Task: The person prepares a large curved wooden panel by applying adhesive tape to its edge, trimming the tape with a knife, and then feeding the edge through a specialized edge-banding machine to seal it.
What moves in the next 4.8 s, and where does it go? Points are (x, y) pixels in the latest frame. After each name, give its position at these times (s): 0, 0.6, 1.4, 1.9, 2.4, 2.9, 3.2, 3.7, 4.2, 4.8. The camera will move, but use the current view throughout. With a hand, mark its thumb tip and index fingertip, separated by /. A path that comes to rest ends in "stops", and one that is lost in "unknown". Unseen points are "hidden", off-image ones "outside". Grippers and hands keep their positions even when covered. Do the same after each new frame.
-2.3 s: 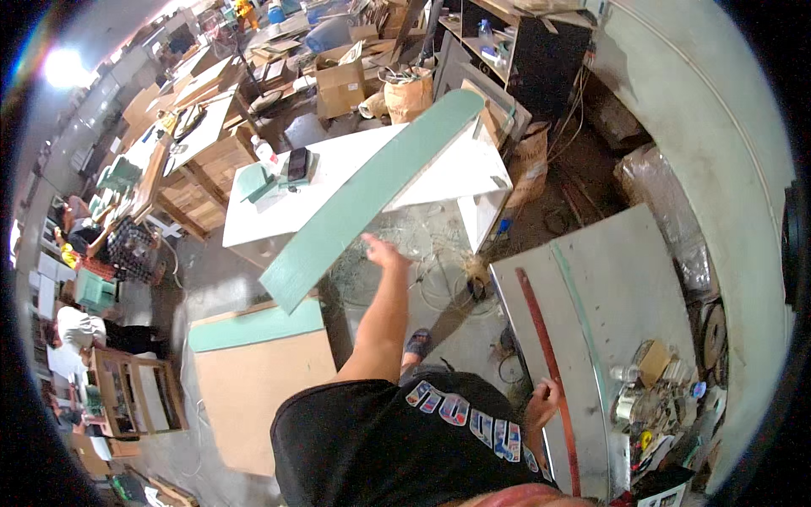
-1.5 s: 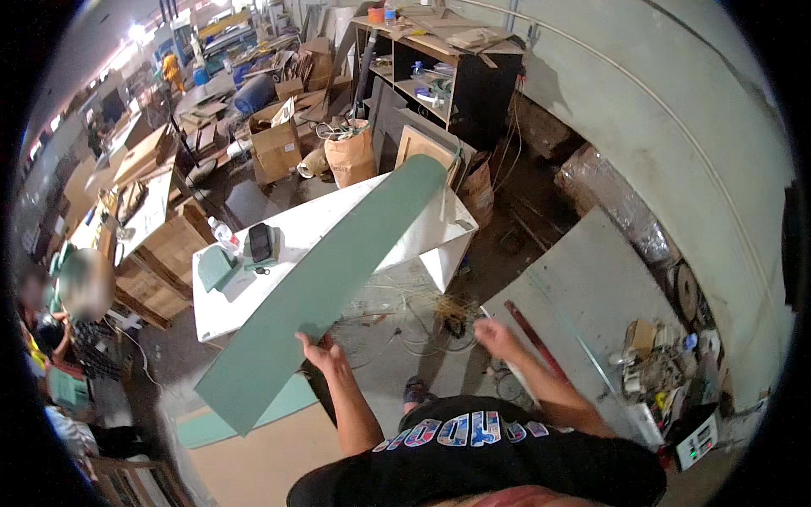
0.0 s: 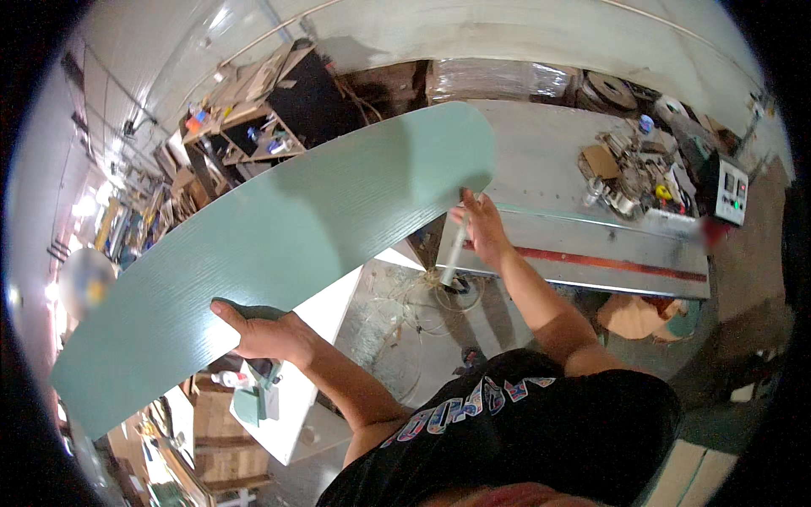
long green panel with rounded end: (285, 234) (399, 157) (445, 86) (451, 95) (453, 86) (420, 20) (422, 30) (440, 157) (458, 261) (497, 244)
short green edge banding strip: (455, 251) (621, 227) (747, 223) (770, 242) (772, 246) hidden hidden hidden hidden hidden
long green edge banding strip: hidden hidden hidden hidden hidden hidden hidden hidden (712, 353) (652, 395)
left hand: (215, 306)/(200, 307) (205, 252)/(211, 237) (236, 140)/(244, 130) (254, 130)/(263, 123) (253, 137)/(260, 119) (249, 162)/(268, 148) (258, 175)/(279, 159) (268, 188)/(280, 178) (286, 178)/(309, 159) (402, 140)/(396, 141)
right hand: (469, 189)/(468, 188) (623, 236)/(624, 228) (770, 274)/(772, 257) unknown

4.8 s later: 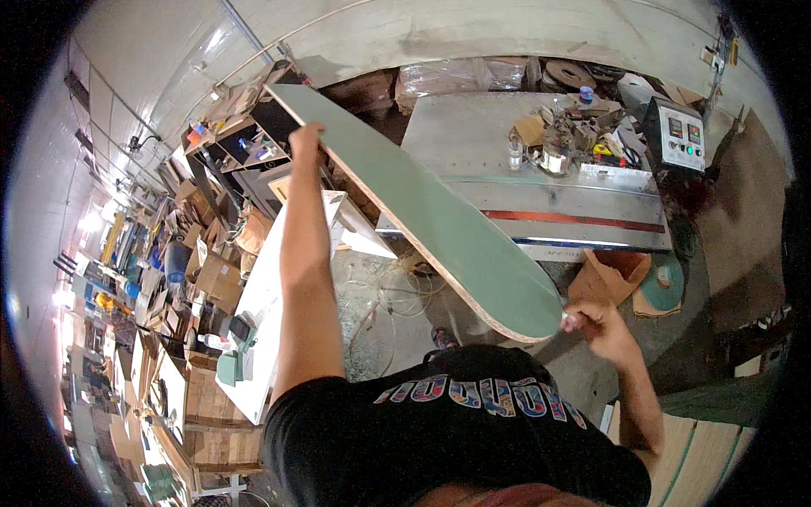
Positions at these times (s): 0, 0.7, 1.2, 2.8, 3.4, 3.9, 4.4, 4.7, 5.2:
long green panel with rounded end: (412, 203) (499, 217) (483, 213) (442, 235) (402, 295) (406, 271) (412, 263) (419, 265) (421, 271)
long green edge banding strip: (564, 319) (592, 347) (539, 348) hidden (430, 204) (410, 204) (384, 216) (401, 225) (410, 235)
left hand: (321, 125)/(320, 127) (436, 165)/(455, 167) (467, 196)/(466, 208) (428, 295)/(444, 318) (400, 330)/(424, 343) (389, 326)/(406, 349) (375, 323)/(397, 346) (385, 326)/(404, 349) (387, 326)/(405, 350)
right hand: (570, 323)/(564, 316) (574, 396)/(595, 398) (534, 346)/(551, 350) unknown

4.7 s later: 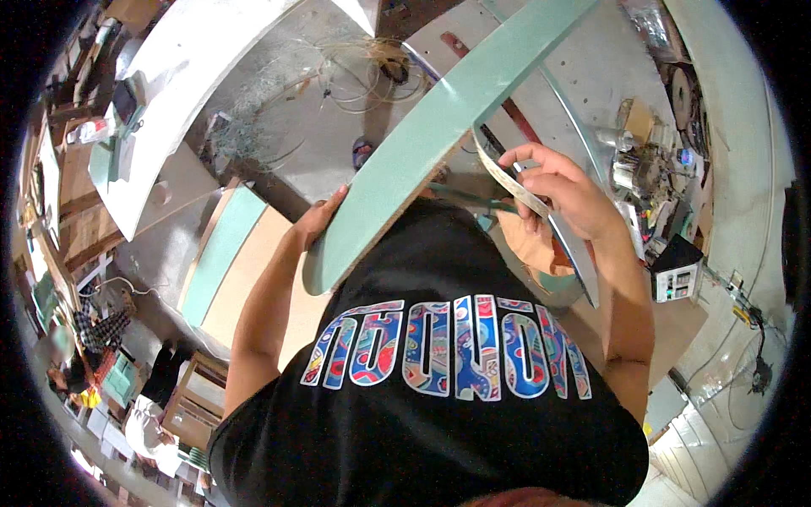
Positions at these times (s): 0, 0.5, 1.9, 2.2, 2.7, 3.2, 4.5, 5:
long green panel with rounded end: (431, 127) (428, 138) (427, 121) (396, 117) (373, 107) (399, 98) (526, 166) (475, 99)
long green edge banding strip: (507, 180) (480, 148) hidden (564, 118) (412, 98) (488, 102) hidden hidden
left hand: (343, 186)/(345, 207) (346, 188)/(346, 209) (392, 138)/(400, 164) (366, 153)/(384, 177) (345, 144)/(368, 161) (338, 140)/(341, 160) (345, 147)/(339, 165) (332, 158)/(331, 172)
right hand: (527, 169)/(505, 168) (488, 146)/(493, 145) unknown

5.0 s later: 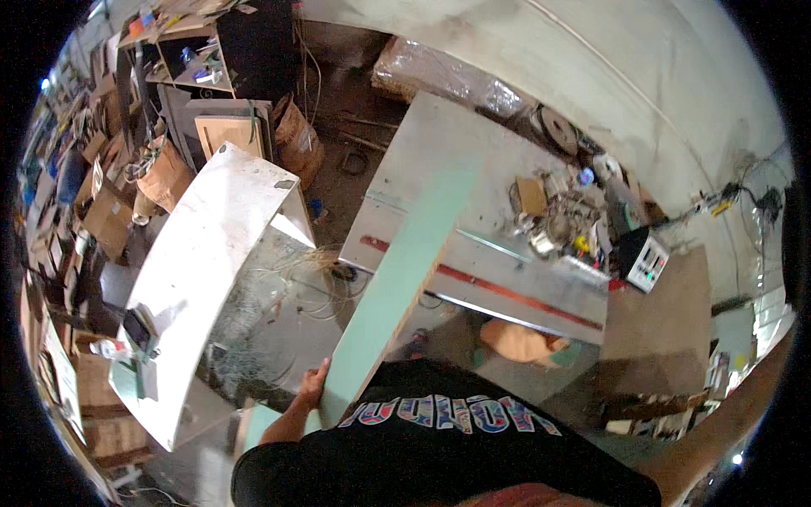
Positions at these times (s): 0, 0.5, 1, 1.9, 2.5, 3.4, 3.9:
long green panel with rounded end: (405, 273) (330, 225) (271, 187) (480, 245) (481, 271) (486, 259) (486, 259)
long green edge banding strip: hidden hidden (572, 422) (528, 442) (535, 460) (523, 413) (549, 397)
left hand: (326, 361)/(330, 372) (280, 307)/(293, 318) (226, 162)/(229, 169) (438, 210)/(431, 228) (437, 241)/(429, 252) (529, 392)/(533, 384) (510, 377)/(498, 376)

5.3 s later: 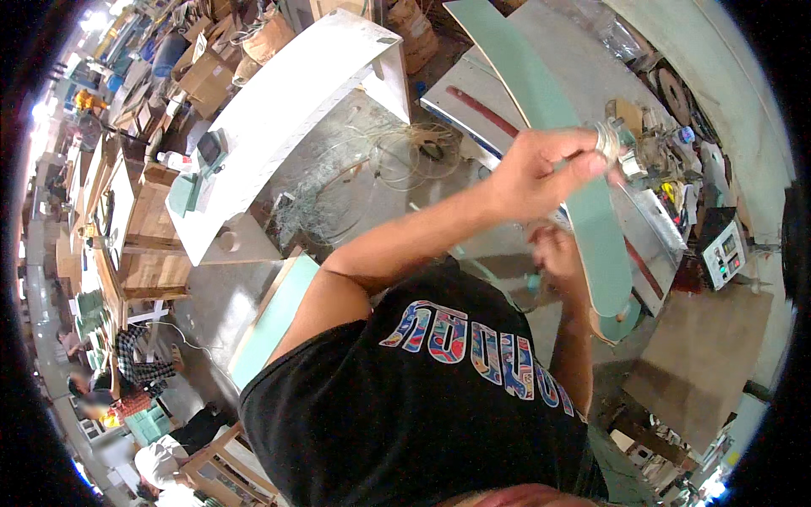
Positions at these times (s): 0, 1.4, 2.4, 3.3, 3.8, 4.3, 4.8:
long green edge banding strip: (611, 146) (560, 238) (563, 169) (516, 225) (491, 178) (505, 160) (551, 209)
left hand: (594, 170)/(606, 170) (520, 218)/(491, 230) (568, 174)/(573, 165) (511, 209)/(503, 216) (493, 133)/(493, 155) (504, 135)/(503, 128) (545, 201)/(536, 221)
right hand: (550, 231)/(548, 233) (603, 259)/(600, 281) (521, 239)/(520, 233) (554, 248)/(559, 244) (586, 249)/(592, 248) (526, 271)/(530, 279) (601, 215)/(600, 210)

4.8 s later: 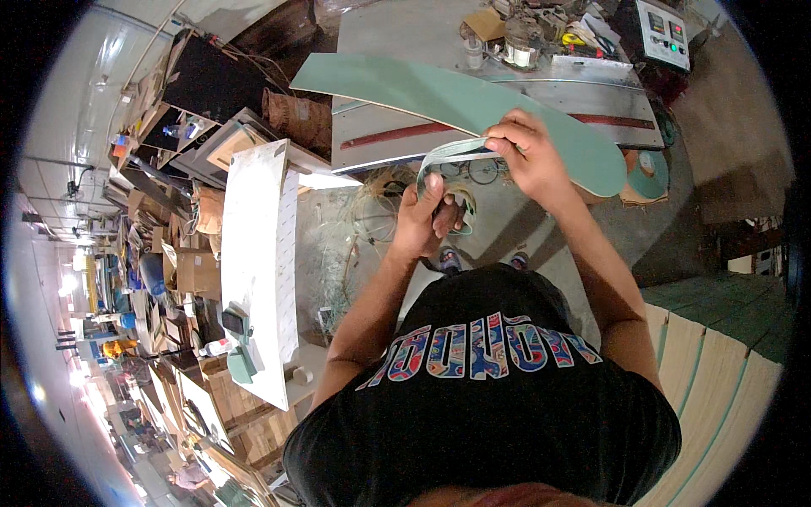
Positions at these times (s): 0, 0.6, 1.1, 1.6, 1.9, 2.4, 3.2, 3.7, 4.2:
long green edge banding strip: (446, 177) (461, 191) (463, 202) (462, 192) (430, 180) (421, 174) (441, 181) (448, 189) (459, 198)
left hand: (433, 178)/(448, 195) (451, 178)/(453, 177) (463, 191)/(457, 187) (466, 181)/(465, 180) (417, 164)/(424, 169) (408, 155)/(415, 161) (435, 166)/(445, 168) (456, 180)/(451, 168) (461, 190)/(462, 188)
right hand: (489, 138)/(489, 135) (480, 159)/(478, 164) (479, 209)/(469, 193) (486, 201)/(478, 188) (459, 175)/(460, 166) (454, 186)/(445, 182) (447, 172)/(445, 164) (452, 164)/(449, 154) (460, 182)/(461, 162)

